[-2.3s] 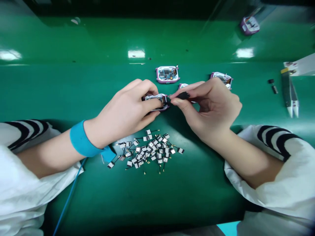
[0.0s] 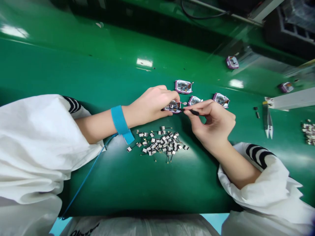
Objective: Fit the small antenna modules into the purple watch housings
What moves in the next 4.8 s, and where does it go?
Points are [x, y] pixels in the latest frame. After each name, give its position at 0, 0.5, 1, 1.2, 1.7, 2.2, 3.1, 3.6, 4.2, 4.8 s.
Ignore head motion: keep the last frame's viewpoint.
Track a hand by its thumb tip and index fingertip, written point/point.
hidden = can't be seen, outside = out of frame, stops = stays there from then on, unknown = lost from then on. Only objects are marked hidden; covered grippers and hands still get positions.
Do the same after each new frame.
purple watch housing: [173, 106] [174, 106] [172, 107] [173, 107] [170, 109] [172, 109] [193, 106] [193, 103] [191, 101] [188, 106]
black pry tool: [191, 111] [191, 105] [188, 101] [191, 101] [194, 109] [192, 112] [187, 118] [193, 115] hidden hidden
left hand: [171, 113]/[175, 103] [171, 114]/[175, 103] [171, 113]/[175, 102] [170, 113]/[174, 102] [171, 126]/[178, 94] [166, 121]/[184, 96] [181, 126]/[196, 86] [180, 125]/[191, 86] [181, 125]/[184, 91] [179, 127]/[179, 99]
right hand: [185, 114]/[196, 120] [182, 108]/[196, 114] [179, 103]/[194, 103] [183, 105]/[199, 104] [186, 110]/[185, 109] [174, 115]/[174, 115] [187, 107]/[184, 112] [195, 107]/[184, 105] [183, 103]/[181, 105] [182, 106]/[179, 109]

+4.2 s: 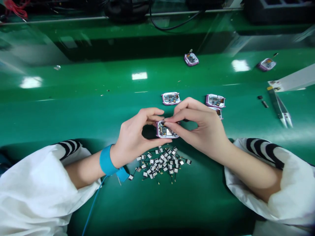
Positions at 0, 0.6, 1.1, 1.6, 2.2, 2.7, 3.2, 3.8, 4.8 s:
purple watch housing: [167, 130] [168, 133] [164, 131] [115, 71] [105, 75] stops
purple watch housing: [191, 59] [191, 59] [191, 59] [179, 58] [169, 115] [166, 122] [159, 125] [162, 127] [164, 129]
left hand: [172, 145]/[165, 114] [172, 146]/[163, 120] [171, 142]/[157, 119] [118, 67]/[113, 61] [157, 147]/[159, 150] [157, 132]/[163, 129] [156, 127]/[161, 124] [161, 130]/[162, 131] [160, 132]/[162, 132]
right hand: [169, 122]/[168, 125] [169, 126]/[168, 128] [166, 124]/[166, 127] [173, 63]/[186, 61] [169, 121]/[164, 110] [165, 124]/[157, 117] [165, 121]/[168, 114] [168, 135]/[162, 118] [168, 134]/[163, 125]

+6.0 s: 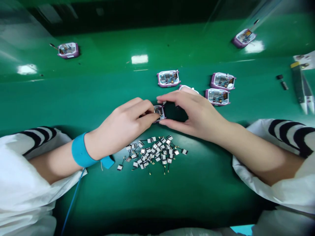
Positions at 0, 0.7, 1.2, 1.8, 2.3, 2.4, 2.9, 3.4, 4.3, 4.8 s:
black pry tool: hidden [175, 108] [170, 113] [168, 114] [169, 111] [183, 103] [212, 96] [218, 99] [180, 100] [182, 100]
purple watch housing: [188, 92] [188, 92] [188, 92] [188, 92] [188, 92] [188, 92] [203, 115] [210, 108] hidden hidden
left hand: [154, 120]/[157, 118] [152, 120]/[155, 119] [151, 120]/[151, 121] [152, 119]/[151, 122] [152, 118]/[153, 119] [151, 118]/[155, 118] [155, 118]/[155, 115] [155, 115]/[157, 114] [156, 114]/[159, 113] [155, 115]/[160, 114]
right hand: [163, 119]/[158, 104] [172, 112]/[167, 108] [167, 119]/[168, 117] [168, 115]/[171, 122] [165, 112]/[175, 115] [178, 103]/[190, 109] [207, 104]/[215, 99] [208, 103]/[208, 102] [174, 103]/[179, 98] [177, 103]/[183, 98]

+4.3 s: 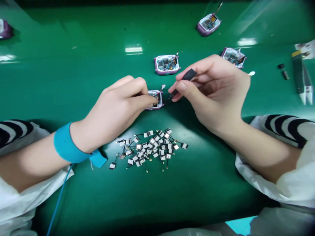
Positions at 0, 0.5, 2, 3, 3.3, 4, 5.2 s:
black pry tool: [181, 84] [184, 84] [184, 85] [179, 87] [178, 88] [202, 75] [194, 83]
right hand: [174, 87]/[180, 82] [178, 88]/[185, 83] [178, 91]/[185, 85] [170, 99]/[180, 92] [170, 100]/[181, 93] [198, 77]/[205, 83] [191, 81]/[205, 89]

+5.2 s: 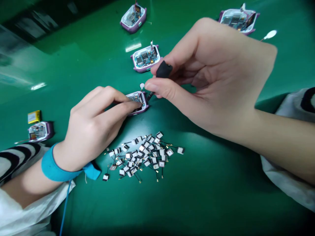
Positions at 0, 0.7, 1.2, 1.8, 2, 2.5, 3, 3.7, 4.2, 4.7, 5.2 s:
purple watch housing: [137, 103] [134, 103] [131, 104] [134, 105] [131, 106] [128, 107] [129, 105] [115, 115] [129, 120] [121, 119] [124, 120]
black pry tool: [158, 79] [143, 94] [133, 104] [141, 102] [139, 101] [136, 99] [134, 97] [151, 97] hidden hidden hidden
left hand: [131, 114]/[140, 107] [134, 112]/[135, 108] [131, 110]/[133, 112] [132, 111]/[136, 111] [131, 113]/[135, 111] [131, 115]/[133, 111] [129, 114]/[137, 110] [103, 119]/[108, 68] [137, 131]/[139, 81] [135, 129]/[120, 74] [139, 131]/[119, 79]
right hand: [154, 77]/[176, 83] [138, 96]/[144, 99] [130, 101]/[138, 110] [136, 104]/[143, 110] [132, 105]/[140, 108] [131, 104]/[139, 104] [131, 101]/[137, 103] [142, 101]/[143, 109] [137, 120]/[142, 116] [133, 103]/[138, 109] [124, 106]/[130, 108]

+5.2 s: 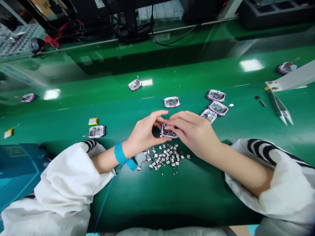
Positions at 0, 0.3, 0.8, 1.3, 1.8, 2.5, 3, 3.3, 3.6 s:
purple watch housing: [169, 131] [167, 128] [166, 127] [167, 129] [166, 128] [166, 130] [144, 124] [74, 93] [82, 94]
left hand: [170, 139]/[169, 113] [169, 136]/[167, 113] [171, 137]/[164, 114] [172, 139]/[166, 118] [171, 139]/[163, 117] [172, 140]/[164, 123] [156, 132]/[141, 110] [72, 85]/[70, 81] [87, 86]/[83, 79]
right hand: [169, 125]/[168, 126] [171, 124]/[168, 123] [167, 122]/[169, 126] [170, 124]/[170, 125] [168, 123]/[170, 126] [168, 125]/[170, 126] [152, 117]/[152, 121] [105, 135]/[104, 118] [97, 137]/[95, 126]

